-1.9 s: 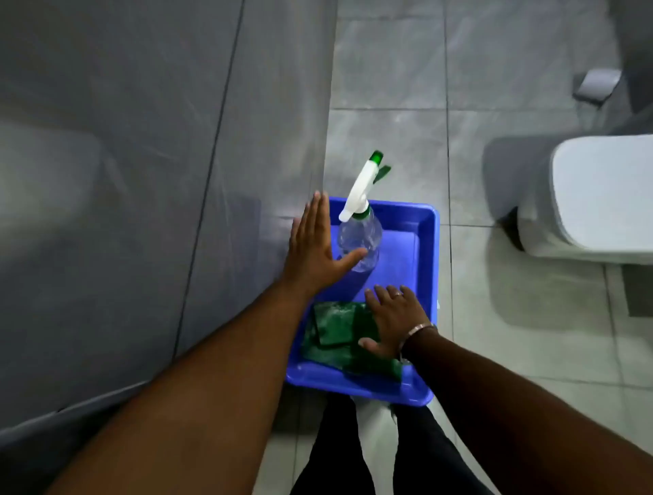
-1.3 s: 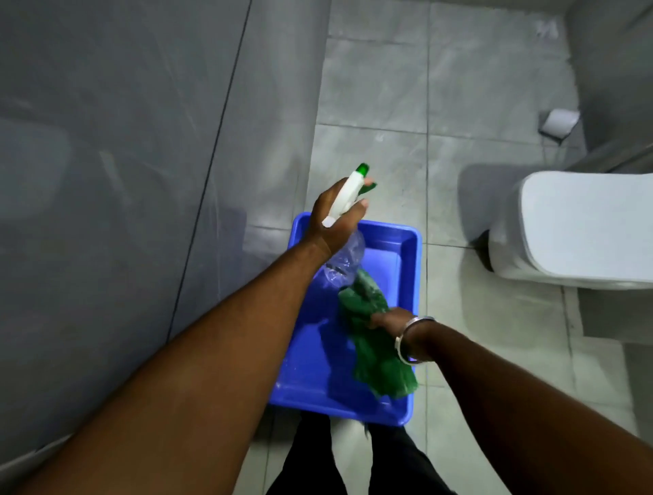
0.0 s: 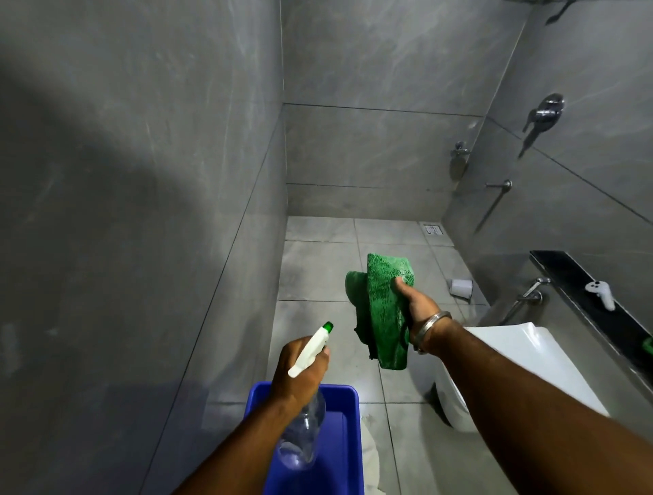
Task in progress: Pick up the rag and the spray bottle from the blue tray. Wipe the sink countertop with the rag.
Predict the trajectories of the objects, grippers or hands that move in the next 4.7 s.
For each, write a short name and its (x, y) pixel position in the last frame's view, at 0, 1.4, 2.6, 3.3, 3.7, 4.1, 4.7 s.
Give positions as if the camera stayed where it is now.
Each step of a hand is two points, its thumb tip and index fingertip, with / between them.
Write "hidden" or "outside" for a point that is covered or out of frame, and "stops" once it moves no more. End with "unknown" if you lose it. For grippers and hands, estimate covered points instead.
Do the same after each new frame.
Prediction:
green rag: (382, 309) outside outside outside outside outside outside
clear spray bottle with white and green trigger: (304, 408) (295, 422) stops
left hand: (328, 348)/(327, 354) outside/(264, 460) outside outside outside outside outside
right hand: (391, 279)/(371, 299) outside outside outside outside outside outside

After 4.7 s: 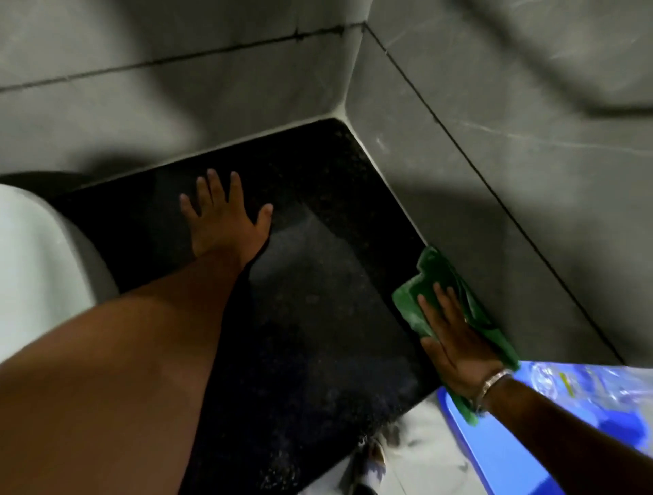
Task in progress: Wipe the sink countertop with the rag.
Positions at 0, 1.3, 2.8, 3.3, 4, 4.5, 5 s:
green rag: (452, 327) (390, 370) outside outside outside outside outside
left hand: (266, 207)/(230, 178) (223, 380)/(186, 347) outside outside outside outside outside
right hand: (422, 335)/(422, 295) (355, 406)/(343, 358) outside outside outside outside outside

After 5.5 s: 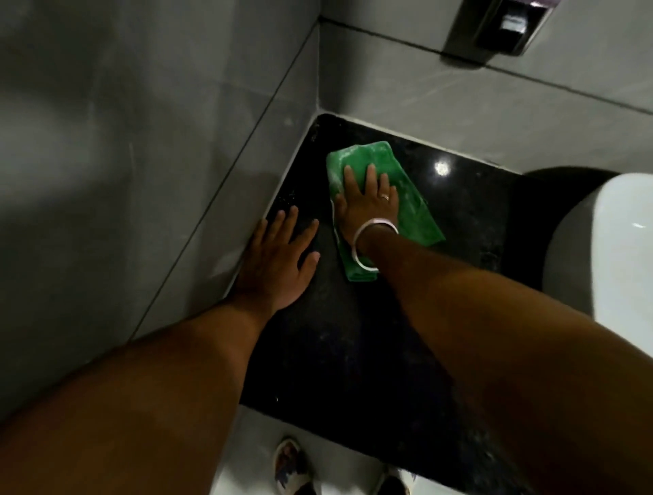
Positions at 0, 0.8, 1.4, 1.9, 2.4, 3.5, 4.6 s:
green rag: (377, 207) (371, 204) (337, 190) (352, 167) (295, 328) (402, 423) (415, 447)
left hand: (314, 254)/(311, 221) (397, 176)/(366, 148) (357, 168)/(322, 136) (371, 145)/(328, 122) (313, 308)/(275, 268) (435, 447)/(406, 375) (377, 447)/(340, 401)
right hand: (340, 199)/(349, 172) (427, 221)/(440, 197) (424, 224)/(441, 199) (422, 228)/(441, 200) (418, 230)/(440, 200) (414, 225)/(437, 202) (405, 424)/(372, 361)

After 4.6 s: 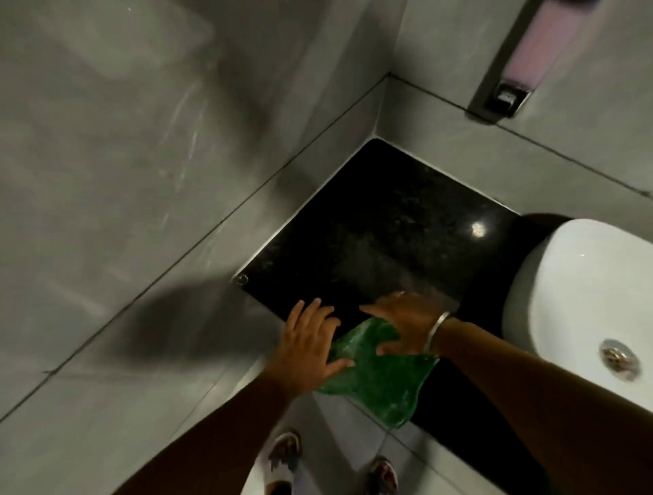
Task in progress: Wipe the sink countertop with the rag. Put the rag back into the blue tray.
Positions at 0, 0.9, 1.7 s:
green rag: (380, 369) outside outside
left hand: (352, 360)/(333, 328) outside outside
right hand: (376, 348)/(364, 305) outside outside

